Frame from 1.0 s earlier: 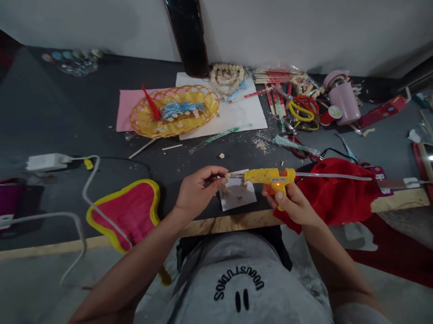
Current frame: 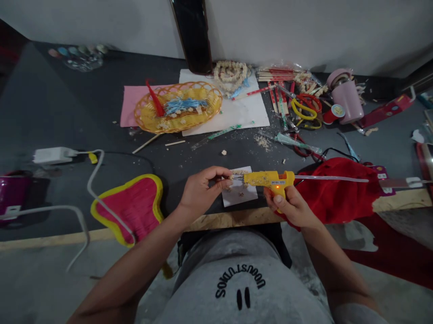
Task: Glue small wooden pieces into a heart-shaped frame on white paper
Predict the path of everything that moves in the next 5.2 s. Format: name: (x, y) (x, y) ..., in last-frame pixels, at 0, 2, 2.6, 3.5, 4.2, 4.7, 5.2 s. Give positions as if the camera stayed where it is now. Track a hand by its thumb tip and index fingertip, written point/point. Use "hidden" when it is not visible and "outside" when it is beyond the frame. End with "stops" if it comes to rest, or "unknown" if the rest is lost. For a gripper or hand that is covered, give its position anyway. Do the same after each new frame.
yellow hot glue gun: (271, 181) (279, 107) (272, 108) (268, 112) stops
small wooden piece: (231, 177) (218, 163) (213, 141) (233, 197) (234, 196) (234, 195) (235, 193)
left hand: (231, 180)/(231, 176) (221, 167)/(216, 162) (215, 146)/(211, 140) (231, 198)/(231, 197) (235, 198)/(232, 198) stops
right hand: (274, 198)/(271, 203) (275, 105)/(276, 116) (270, 112)/(272, 120) (258, 172)/(254, 173) (265, 193)/(262, 193) (259, 191)/(255, 191) (259, 192)/(254, 190)

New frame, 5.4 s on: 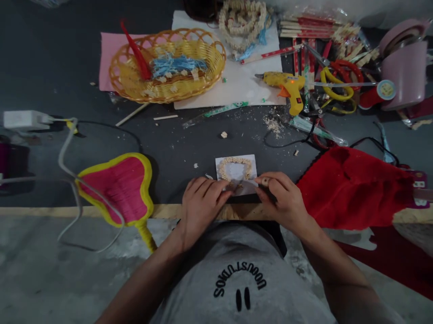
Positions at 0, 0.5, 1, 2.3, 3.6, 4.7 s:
left hand: (231, 190)/(227, 186) (218, 194)/(222, 187) (217, 193)/(221, 187) (219, 193)/(222, 188) stops
right hand: (258, 190)/(255, 187) (234, 190)/(237, 188) (234, 188)/(234, 187) (234, 186)/(235, 186) (242, 193)/(243, 191) (240, 189)/(240, 188)

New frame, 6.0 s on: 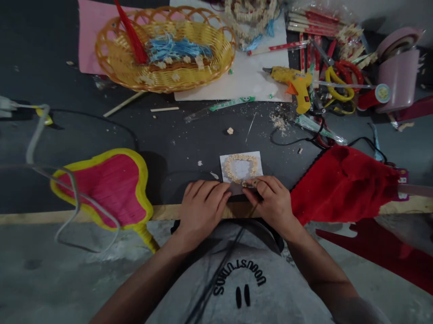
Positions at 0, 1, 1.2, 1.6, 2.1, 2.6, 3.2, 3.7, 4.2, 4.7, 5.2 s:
left hand: (228, 192)/(228, 187) (224, 193)/(228, 187) (225, 192)/(228, 187) (225, 193)/(228, 187) (225, 192)/(229, 187) (224, 192)/(229, 187) (224, 192)/(228, 187) (225, 193)/(228, 188) (228, 192)/(229, 186) (224, 192)/(225, 183) (180, 78)/(190, 63)
right hand: (246, 188)/(248, 186) (241, 184)/(242, 183) (241, 183)/(241, 181) (241, 183)/(241, 182) (241, 184)/(241, 181) (240, 184)/(241, 181) (240, 184)/(242, 181) (241, 183)/(242, 182) (265, 186)/(264, 179) (287, 191)/(303, 210) (334, 171)/(340, 190)

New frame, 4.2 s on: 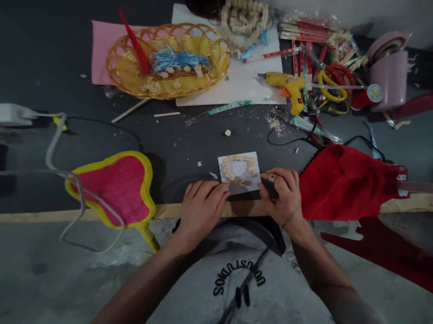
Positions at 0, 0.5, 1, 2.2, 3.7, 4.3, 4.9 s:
small wooden piece: hidden hidden hidden hidden (193, 68) (244, 171) (247, 177)
left hand: (226, 192)/(227, 186) (222, 190)/(223, 182) (179, 86)/(188, 72) (174, 76)/(183, 76) (198, 78)/(194, 67) (243, 173)/(247, 169) (245, 188)/(251, 178)
right hand: (262, 184)/(261, 178) (283, 188)/(299, 207) (328, 168)/(335, 187) (293, 149)/(291, 140) (316, 148)/(313, 144) (298, 172)/(296, 168) (263, 193)/(255, 195)

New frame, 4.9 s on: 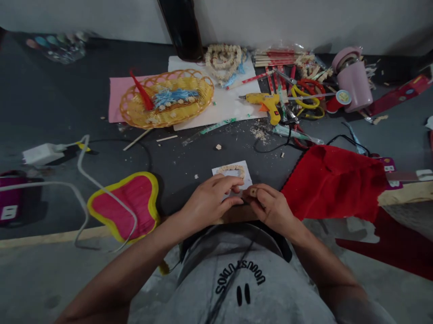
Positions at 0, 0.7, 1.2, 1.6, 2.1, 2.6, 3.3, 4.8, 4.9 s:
left hand: (236, 193)/(240, 184) (218, 201)/(219, 196) stops
right hand: (252, 197)/(245, 199) (248, 193)/(246, 194) (245, 191)/(246, 193) (243, 190)/(244, 193) (242, 188)/(245, 190) stops

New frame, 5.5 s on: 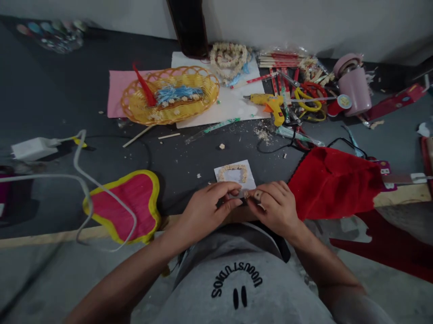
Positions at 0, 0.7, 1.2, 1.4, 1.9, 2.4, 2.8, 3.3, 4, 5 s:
yellow hot glue gun: (271, 103) (271, 104) (281, 88) (292, 108) (276, 141) (274, 145) (274, 144) (274, 144) (276, 129) (257, 97)
small wooden piece: (242, 194) (212, 140) (226, 141) (228, 140) (229, 142) (231, 145) (231, 146) (231, 147) (225, 146) (231, 166)
left hand: (238, 199)/(240, 190) (219, 143)/(211, 137) (233, 146)/(226, 140) (235, 146)/(228, 139) (234, 145)/(227, 141) (237, 149)/(230, 145) (237, 151)/(230, 145) (236, 153)/(228, 146) (230, 151)/(221, 147) (224, 170)/(227, 173)
right hand: (248, 195)/(249, 197) (276, 106)/(284, 106) (278, 103)/(292, 97) (282, 124)/(289, 119) (279, 155)/(268, 159) (278, 158)/(269, 167) (276, 159)/(269, 167) (276, 159)/(272, 169) (279, 134)/(274, 145) (228, 175)/(232, 170)

